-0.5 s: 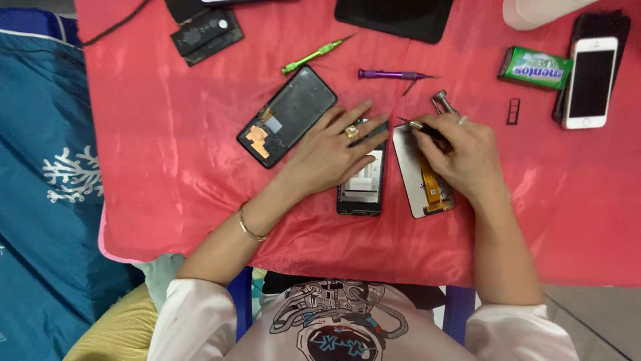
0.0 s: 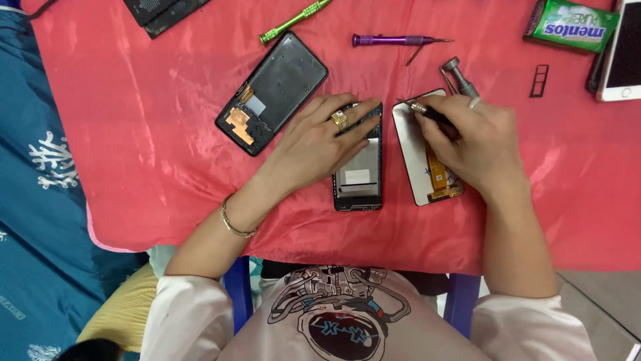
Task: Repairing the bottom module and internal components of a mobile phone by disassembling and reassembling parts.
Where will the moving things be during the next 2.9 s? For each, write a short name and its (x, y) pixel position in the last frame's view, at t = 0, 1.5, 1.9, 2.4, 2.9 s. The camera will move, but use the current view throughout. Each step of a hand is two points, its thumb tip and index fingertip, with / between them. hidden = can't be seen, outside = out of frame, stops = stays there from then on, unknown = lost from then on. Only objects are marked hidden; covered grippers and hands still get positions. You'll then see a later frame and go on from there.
black-handled precision tool: (431, 114) (452, 109) (424, 96) stops
left hand: (370, 137)/(379, 119) (361, 145)/(379, 119) (359, 149)/(381, 119) (355, 150)/(379, 120) (354, 151)/(364, 124)
right hand: (425, 115)/(425, 103) (439, 96)/(441, 84) (399, 140)/(389, 132) (390, 144)/(386, 140) (384, 148)/(381, 147)

